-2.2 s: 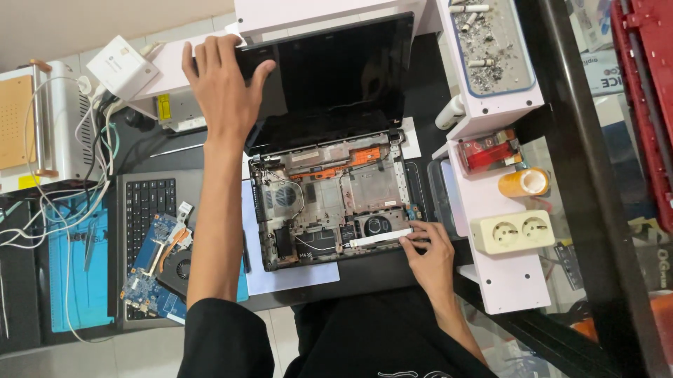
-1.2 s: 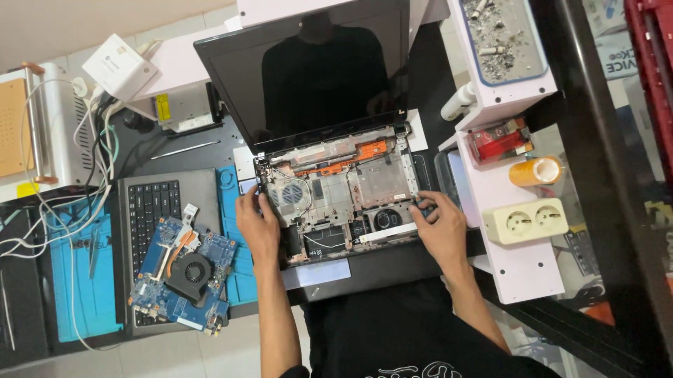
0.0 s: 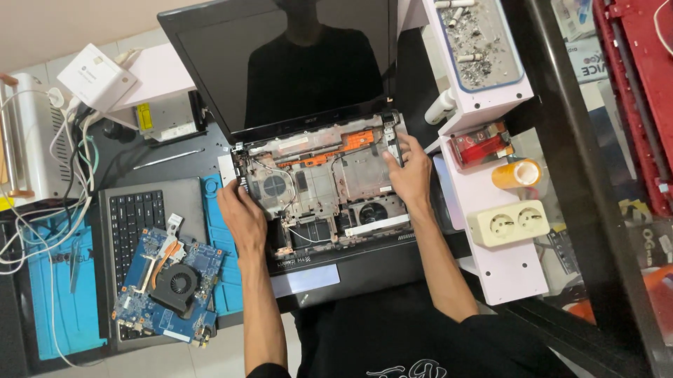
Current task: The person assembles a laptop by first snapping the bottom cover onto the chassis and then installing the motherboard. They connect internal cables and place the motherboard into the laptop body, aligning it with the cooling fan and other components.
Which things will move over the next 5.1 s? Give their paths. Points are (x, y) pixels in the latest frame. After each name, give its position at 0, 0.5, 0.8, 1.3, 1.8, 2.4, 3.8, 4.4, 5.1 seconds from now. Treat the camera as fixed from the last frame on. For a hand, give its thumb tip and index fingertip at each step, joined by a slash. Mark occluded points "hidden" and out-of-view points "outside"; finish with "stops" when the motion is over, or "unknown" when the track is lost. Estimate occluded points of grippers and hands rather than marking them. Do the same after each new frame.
left hand: (242, 189)/(236, 181) (239, 187)/(236, 180) (244, 188)/(241, 181) (247, 189)/(242, 180) (302, 234)/(299, 221) (312, 244)/(309, 243) (206, 293)/(158, 294) (199, 308)/(151, 311) (177, 336)/(166, 336)
right hand: (385, 156)/(397, 134) (382, 159)/(392, 137) (384, 161)/(392, 138) (383, 176)/(394, 150) (350, 229)/(346, 222) (349, 229)/(346, 224) (343, 224)/(338, 215) (288, 232)/(281, 224) (212, 259)/(193, 238)

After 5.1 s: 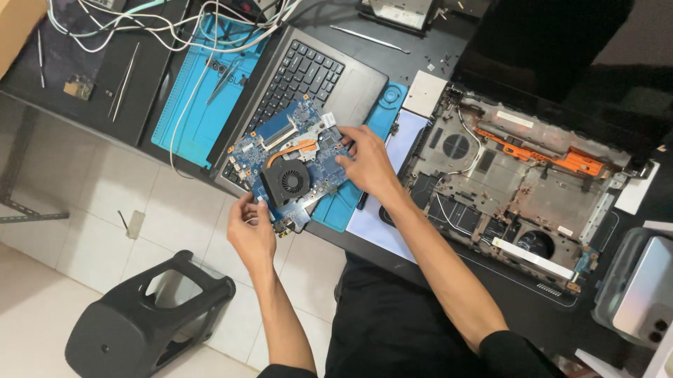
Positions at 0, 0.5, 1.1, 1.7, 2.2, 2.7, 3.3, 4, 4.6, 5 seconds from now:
blue motherboard with cooling fan: (288, 162) (288, 169) (398, 151) (516, 165) (515, 165) (518, 165) (514, 167) (520, 167) (513, 167) (510, 167)
left hand: (261, 204)/(251, 196) (257, 201)/(248, 201) (351, 175)/(326, 160) (471, 162)/(454, 140) (499, 190)/(483, 144) (491, 185)/(475, 141) (477, 208)/(478, 143) (468, 203)/(477, 139) (465, 207)/(475, 145) (466, 204)/(469, 138)
right hand: (338, 161)/(337, 130) (335, 165)/(336, 143) (454, 183)/(466, 157) (549, 209)/(567, 201) (554, 175)/(579, 154) (569, 176)/(589, 155) (567, 177)/(585, 161) (558, 179)/(580, 163) (553, 184)/(568, 173) (548, 180)/(566, 170)

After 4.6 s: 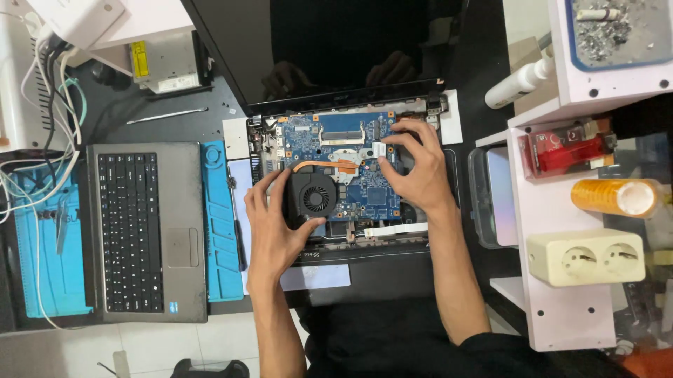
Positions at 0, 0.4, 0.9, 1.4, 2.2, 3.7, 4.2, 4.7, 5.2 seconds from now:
black-handled screwdriver: (237, 223) (237, 223) (232, 225) (247, 221) (304, 163) (376, 137) (371, 136) (375, 138) (371, 134)
left hand: (323, 225)/(288, 171) (318, 225)/(274, 173) (236, 241)/(229, 242) (237, 230)/(231, 224) (297, 166)/(297, 163) (357, 160)/(360, 147) (338, 159)/(339, 149) (354, 156)/(354, 150) (344, 156)/(351, 139)
right hand: (383, 159)/(387, 144) (378, 158)/(383, 142) (374, 160)/(380, 143) (372, 160)/(371, 148) (369, 157)/(368, 146) (384, 155)/(381, 135) stops

